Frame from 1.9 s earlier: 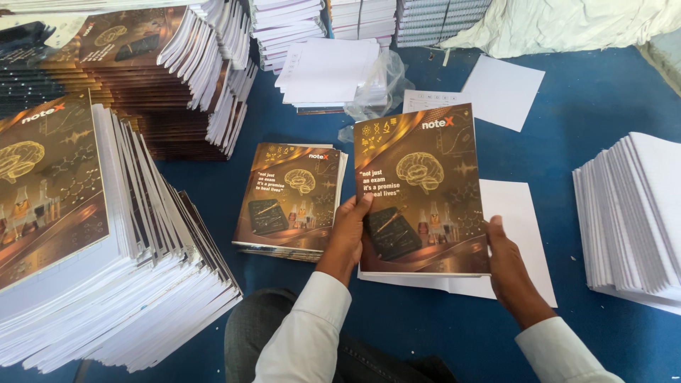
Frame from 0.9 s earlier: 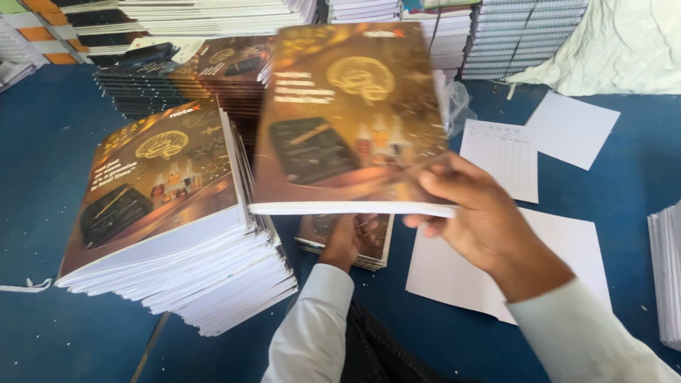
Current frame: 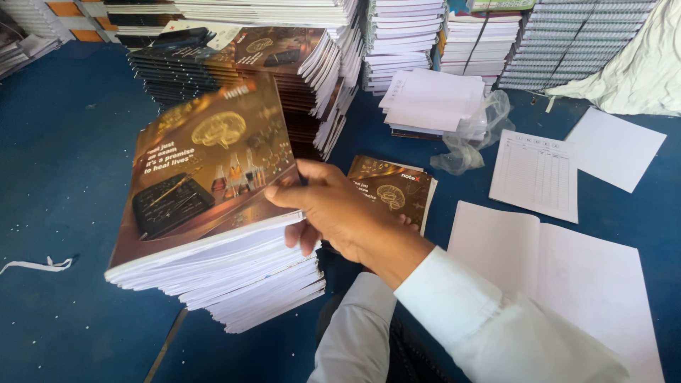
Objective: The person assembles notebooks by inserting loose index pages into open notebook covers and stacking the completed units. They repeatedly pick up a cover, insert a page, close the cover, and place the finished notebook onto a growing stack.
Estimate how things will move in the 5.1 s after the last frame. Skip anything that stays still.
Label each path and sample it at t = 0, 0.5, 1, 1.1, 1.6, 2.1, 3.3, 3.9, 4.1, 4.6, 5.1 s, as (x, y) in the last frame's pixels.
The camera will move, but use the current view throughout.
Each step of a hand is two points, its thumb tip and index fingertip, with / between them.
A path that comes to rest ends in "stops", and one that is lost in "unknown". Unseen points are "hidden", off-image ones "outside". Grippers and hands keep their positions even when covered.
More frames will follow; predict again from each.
brown noteX notebook: (208, 170) (205, 176) (219, 136) stops
folded white index sheet: (543, 279) (543, 279) (543, 279) (543, 279) (537, 283) (536, 282) (532, 278) (533, 279) (528, 280) (513, 275) (514, 275)
left hand: (400, 210)/(410, 214) (404, 213)/(405, 218) (431, 253)/(434, 258) (431, 257)/(433, 260) (435, 258)/(437, 262) (441, 253)/(439, 256) (469, 252)/(468, 259) (471, 248)/(471, 253) (464, 246)/(469, 247) (461, 237)/(470, 238) (467, 237)/(473, 238)
right hand: (265, 187)/(268, 191) (272, 215)/(299, 205) (437, 222)/(441, 212) (453, 244)/(459, 235) (459, 313)/(466, 288) (477, 299)/(478, 302) outside outside outside outside outside

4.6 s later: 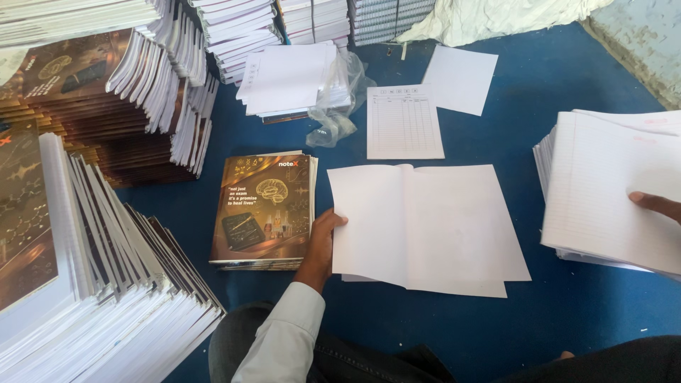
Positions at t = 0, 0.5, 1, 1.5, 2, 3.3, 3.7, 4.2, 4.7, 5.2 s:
folded white index sheet: (412, 227) (412, 228) (406, 225) (422, 219) (434, 227) (424, 214) (424, 212) (412, 208) (411, 208) (423, 205)
bundle of lined pages: (615, 191) (610, 183) (490, 205) (471, 213) (473, 148) (486, 222) (483, 223) hidden hidden hidden
left hand: (342, 219)/(354, 214) (346, 218)/(356, 215) (359, 211)/(369, 206) (393, 222)/(393, 221) (377, 211)/(390, 213) (374, 201)/(388, 204) (384, 204)/(394, 205) (376, 199)/(388, 198) (369, 200)/(377, 202) (321, 230)/(274, 207)
right hand: (610, 178)/(630, 174) (627, 184)/(638, 178) (518, 207)/(526, 195) (481, 220)/(490, 203) (474, 217)/(472, 202) (461, 221)/(460, 199) (457, 220)/(453, 201) (479, 189)/(441, 215) (449, 226)/(447, 209) (459, 222)/(458, 205)

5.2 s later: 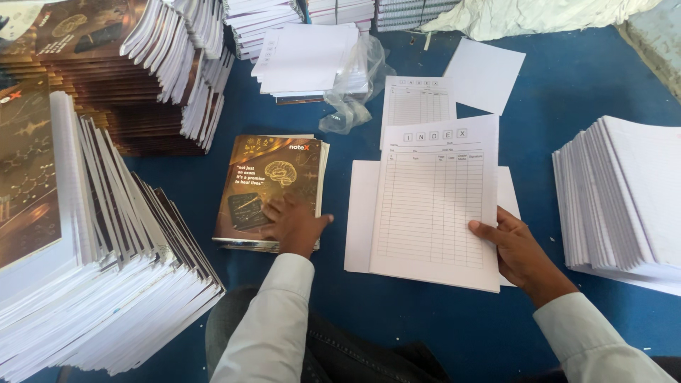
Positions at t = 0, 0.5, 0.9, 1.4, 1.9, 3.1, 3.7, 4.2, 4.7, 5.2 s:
brown noteX notebook cover: (270, 189) (285, 196) (308, 197) (331, 195) (357, 200) (410, 200) (414, 200) (415, 200) (416, 201) (404, 182)
left hand: (329, 219)/(284, 192) (320, 210)/(319, 208) (342, 197)/(333, 212) (371, 202)/(360, 209) (368, 209)/(348, 195) (356, 189)/(359, 177) (359, 189)/(365, 177) (367, 193)/(369, 181) (372, 195)/(377, 194) (358, 187)/(362, 182)
right hand: (471, 224)/(471, 208) (471, 229)/(472, 212) (469, 225)/(470, 209) (447, 229)/(450, 213) (436, 233)/(436, 218) (454, 223)/(447, 203) (452, 228)/(448, 207) (454, 227)/(445, 218) (456, 230)/(447, 214) (464, 206)/(463, 200)

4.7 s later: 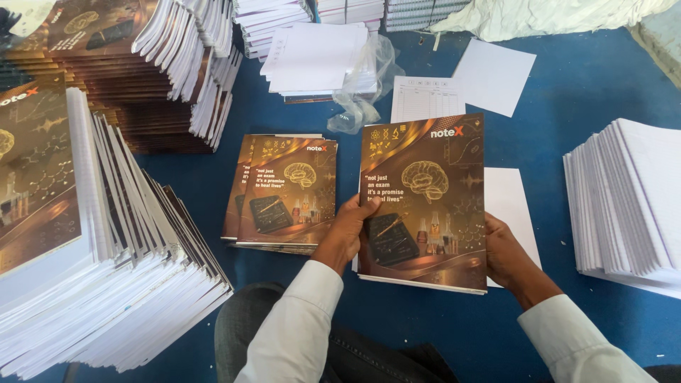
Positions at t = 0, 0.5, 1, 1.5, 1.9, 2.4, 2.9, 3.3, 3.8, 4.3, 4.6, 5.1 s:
brown noteX notebook cover: (422, 202) (410, 184) (409, 162) (133, 83) outside outside (5, 190) stops
folded white index sheet: (507, 211) (507, 211) (507, 211) (507, 211) (507, 211) (507, 211) (507, 211) (507, 211) (435, 219) (434, 222) (436, 221) (443, 217)
left hand: (379, 196)/(383, 195) (365, 188)/(369, 183) (320, 161)/(347, 160) (310, 176)/(340, 167) (328, 175)/(347, 175) (328, 173)/(343, 176) (350, 193)/(357, 199) (354, 214)/(352, 213) (356, 210)/(351, 212) (356, 201)/(353, 209) (360, 202)/(360, 213) (387, 208)/(385, 213)
right hand: (463, 232)/(454, 215) (473, 209)/(470, 202) (470, 204)/(456, 203) (256, 129)/(252, 131) (5, 177)/(11, 162) (17, 214)/(45, 206) (139, 174)/(171, 146) (365, 193)/(374, 183) (377, 271)/(379, 245) (385, 256)/(388, 254) (391, 250)/(400, 253) (399, 261)/(407, 258)

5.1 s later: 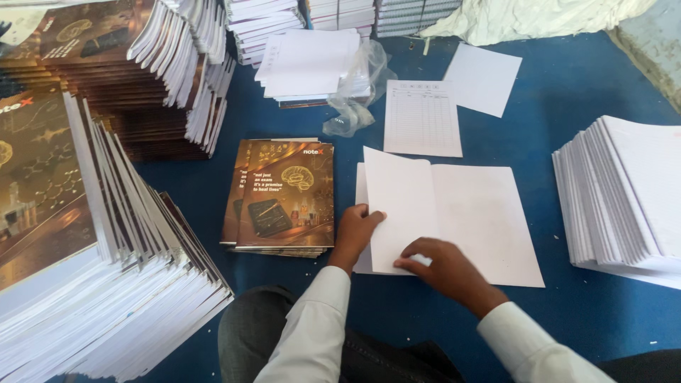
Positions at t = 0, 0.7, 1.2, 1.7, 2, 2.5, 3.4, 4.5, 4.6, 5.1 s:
folded white index sheet: (442, 220) (436, 223) (435, 222) (435, 222) (436, 221) (435, 221) (420, 222) (451, 214) stops
bundle of lined pages: (651, 183) outside outside outside outside (671, 213) (529, 200) (510, 175) (507, 173) hidden
left hand: (385, 212)/(383, 217) (367, 215)/(366, 221) (365, 214)/(362, 223) (365, 215)/(363, 222) (365, 213)/(364, 221) (364, 212)/(365, 219) (368, 204)/(371, 204) (396, 199)/(404, 201) (393, 193)/(405, 196) (389, 190)/(405, 194)
right hand: (398, 265)/(406, 262) (619, 195)/(648, 178) (629, 213)/(658, 196) (655, 194)/(678, 204) (655, 194)/(674, 203) (661, 193)/(679, 198) (550, 208)/(550, 202) (489, 214)/(478, 206) stops

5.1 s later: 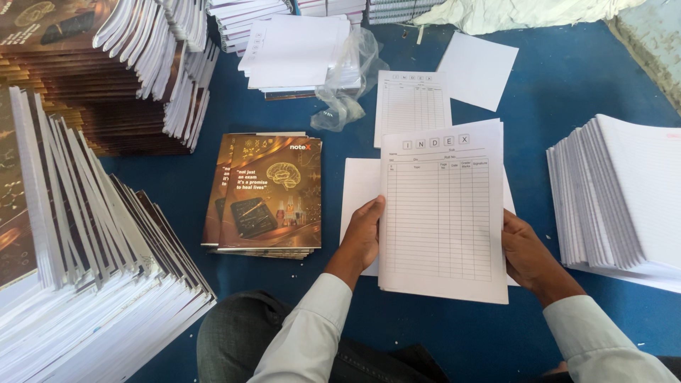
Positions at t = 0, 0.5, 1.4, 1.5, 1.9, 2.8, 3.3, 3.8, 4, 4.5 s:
folded white index sheet: (442, 215) (439, 215) (426, 215) (433, 217) (422, 206) (427, 209) (420, 211) (353, 194) (349, 191) (366, 183)
brown noteX notebook cover: (271, 193) (271, 193) (271, 193) (271, 193) (271, 193) (269, 192) (269, 193) (275, 188) (287, 191) (308, 179)
left hand: (382, 196)/(398, 199) (396, 205)/(403, 208) (396, 206)/(407, 202) (395, 208)/(408, 203) (384, 198)/(392, 197) (324, 222)/(289, 200) (307, 199)/(302, 207) (308, 197)/(301, 202) (314, 189)/(304, 200) (284, 191)/(234, 194)
right hand: (482, 224)/(472, 209) (476, 224)/(464, 215) (513, 197)/(449, 214) (502, 201)/(451, 211) (460, 226)/(453, 219) (461, 233)/(458, 214) (453, 233)/(450, 215) (368, 212)/(366, 197) (348, 210)/(345, 196) (361, 207)/(356, 189)

